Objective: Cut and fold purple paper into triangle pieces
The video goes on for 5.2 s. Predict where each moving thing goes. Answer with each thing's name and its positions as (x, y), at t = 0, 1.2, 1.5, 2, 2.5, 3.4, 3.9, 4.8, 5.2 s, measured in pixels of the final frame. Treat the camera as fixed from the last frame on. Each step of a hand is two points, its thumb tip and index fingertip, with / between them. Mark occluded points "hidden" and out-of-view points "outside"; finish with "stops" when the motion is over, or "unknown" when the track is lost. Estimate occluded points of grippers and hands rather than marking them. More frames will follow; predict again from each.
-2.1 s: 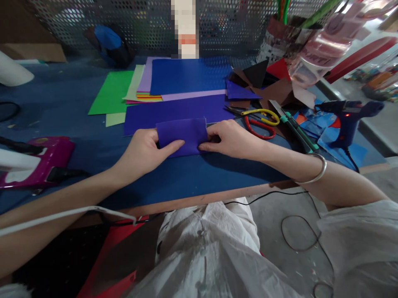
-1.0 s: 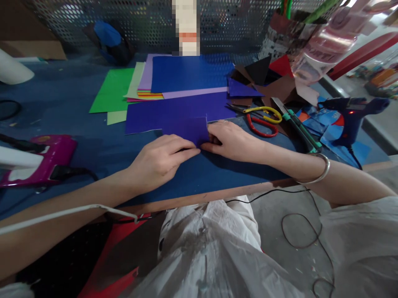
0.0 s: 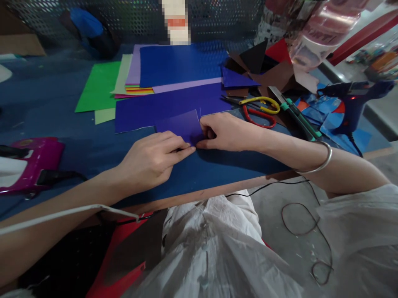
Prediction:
folded purple paper triangle: (180, 127) (182, 126) (184, 121) (171, 121) (170, 128) (173, 122) (172, 123) (165, 133) (166, 143)
left hand: (174, 154)/(199, 155) (173, 154)/(201, 155) (184, 149)/(195, 138) (162, 128)/(174, 127) (166, 132)/(164, 123) (148, 118)/(148, 108) (142, 119)/(147, 109) (131, 116)/(141, 124) (143, 130)/(155, 135)
right hand: (200, 145)/(205, 139) (202, 141)/(209, 143) (200, 131)/(208, 138) (189, 113)/(189, 105) (190, 118)/(191, 122) (199, 106)/(201, 110) (195, 110)/(201, 114) (191, 122)/(195, 123) (176, 136)/(177, 135)

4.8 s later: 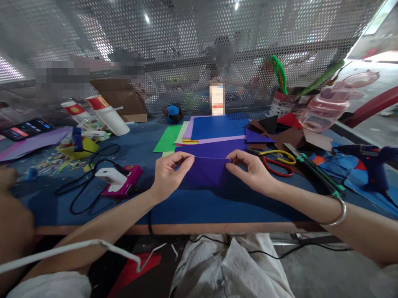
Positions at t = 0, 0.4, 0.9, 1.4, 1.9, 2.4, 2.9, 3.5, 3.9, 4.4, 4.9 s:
folded purple paper triangle: (208, 170) (210, 176) (211, 180) (214, 181) (213, 182) (211, 178) (214, 179) (215, 181) (215, 173) (211, 167) (213, 167)
left hand: (194, 158)/(196, 163) (199, 167)/(203, 170) (201, 172)/(206, 173) (211, 179)/(212, 180) (213, 184)/(201, 186) (210, 180)/(202, 184) (212, 183)/(212, 180) (212, 184)/(212, 188) (207, 178)/(205, 180) (205, 174)/(196, 177) (200, 171)/(199, 181)
right hand: (225, 164)/(227, 165) (217, 172)/(216, 172) (220, 175)/(223, 181) (218, 180)/(222, 187) (219, 182)/(221, 188) (220, 179)/(223, 184) (220, 179)/(222, 184) (219, 184)/(222, 188) (221, 178)/(232, 180) (229, 166)/(233, 175) (230, 162)/(233, 170)

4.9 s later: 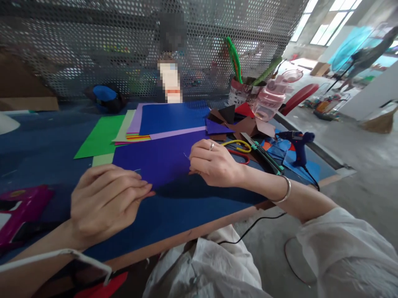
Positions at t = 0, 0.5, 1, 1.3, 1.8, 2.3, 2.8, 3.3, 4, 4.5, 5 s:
folded purple paper triangle: (167, 172) (171, 178) (184, 205) (185, 206) (195, 208) (200, 207) (206, 205) (203, 209) stops
green and black utility knife: (262, 154) (262, 154) (266, 151) (288, 179) (259, 214) (254, 221) (257, 230) (255, 227) (250, 215) (250, 218) (245, 220)
left hand: (150, 181)/(149, 195) (160, 193)/(164, 198) (171, 223)/(178, 211) (198, 222)/(191, 175) (195, 222)/(209, 187) (197, 219)/(216, 195) (199, 214)/(217, 203) (203, 199)/(220, 192) (199, 201)/(218, 192) (201, 201)/(218, 192) (202, 203)/(218, 191)
right hand: (188, 163)/(193, 171) (251, 147)/(250, 143) (268, 161)/(268, 152) (282, 191)/(279, 178) (263, 233)/(253, 215) (260, 240)/(244, 216) (262, 248)/(247, 229) (260, 246)/(243, 221) (255, 229)/(254, 220) (254, 234)/(254, 221) (251, 237)/(251, 229)

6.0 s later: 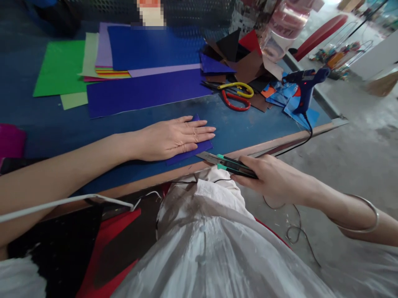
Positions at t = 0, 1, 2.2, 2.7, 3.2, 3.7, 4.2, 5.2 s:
green and black utility knife: (229, 165) (222, 167) (216, 170) (216, 171) (213, 178) (252, 117) (253, 95) (262, 99)
left hand: (198, 146)/(215, 137) (199, 146)/(215, 137) (198, 147)/(217, 138) (198, 147)/(217, 139) (198, 147)/(218, 140) (198, 145)/(216, 138) (189, 125)/(202, 112) (180, 114)/(181, 102)
right hand: (234, 177)/(244, 177) (225, 181)/(229, 177) (219, 185)/(226, 180) (218, 185)/(223, 179) (217, 189)/(227, 186) (248, 134)/(257, 125) (248, 105)/(253, 94) (262, 60)/(262, 65)

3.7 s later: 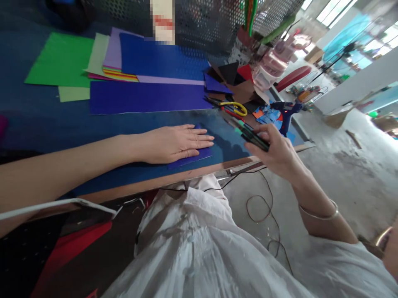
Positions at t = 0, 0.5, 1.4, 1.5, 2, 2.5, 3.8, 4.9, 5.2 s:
folded purple paper triangle: (198, 155) (194, 150) (194, 150) (194, 150) (195, 137) (199, 127) (222, 84) stops
small purple paper rectangle: hidden hidden (246, 77) (268, 70) (258, 94) stops
green and black utility knife: (247, 132) (247, 115) (253, 122) stops
long purple paper strip: (151, 97) (151, 97) (151, 97) (151, 97) (151, 97) (151, 97) (147, 98) (143, 91) (149, 107)
left hand: (198, 152)/(214, 147) (193, 132)/(204, 122) (189, 122)/(187, 111) (197, 142)/(195, 119) (195, 152)/(198, 123) (187, 116)/(182, 94) (115, 88)/(109, 84) (85, 63)/(82, 63) (91, 76)/(88, 77)
right hand: (244, 146)/(251, 139) (243, 122)/(247, 113) (257, 90)/(257, 93) (274, 82)/(282, 74) (203, 134)/(201, 121) (213, 117)/(208, 114) (198, 92)/(192, 83) (216, 90)/(212, 56) (231, 117)/(210, 97)

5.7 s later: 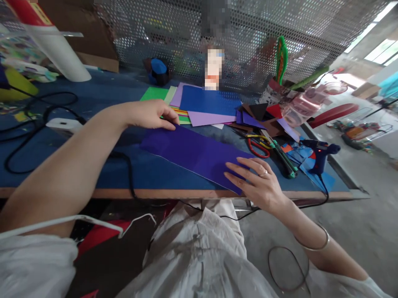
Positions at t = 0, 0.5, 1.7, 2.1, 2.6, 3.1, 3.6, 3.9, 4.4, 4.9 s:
long purple paper strip: (197, 156) (204, 155) (205, 153) (205, 145) (202, 145) stops
left hand: (175, 128)/(176, 129) (195, 124)/(198, 117) (213, 187)/(213, 189) (215, 171)/(221, 161) (207, 185)/(227, 183) (207, 179)/(226, 177) (213, 173)/(227, 174) (216, 176)/(224, 172) (215, 177)/(228, 169) (216, 177)/(223, 169)
right hand: (236, 179)/(222, 176) (232, 184)/(220, 180) (239, 188)/(237, 187) (235, 171)/(240, 175) (232, 176)/(238, 183) (233, 172)/(237, 167) (232, 178)/(237, 162) (234, 172)/(239, 161) (237, 171)/(239, 158) (237, 172)/(237, 160)

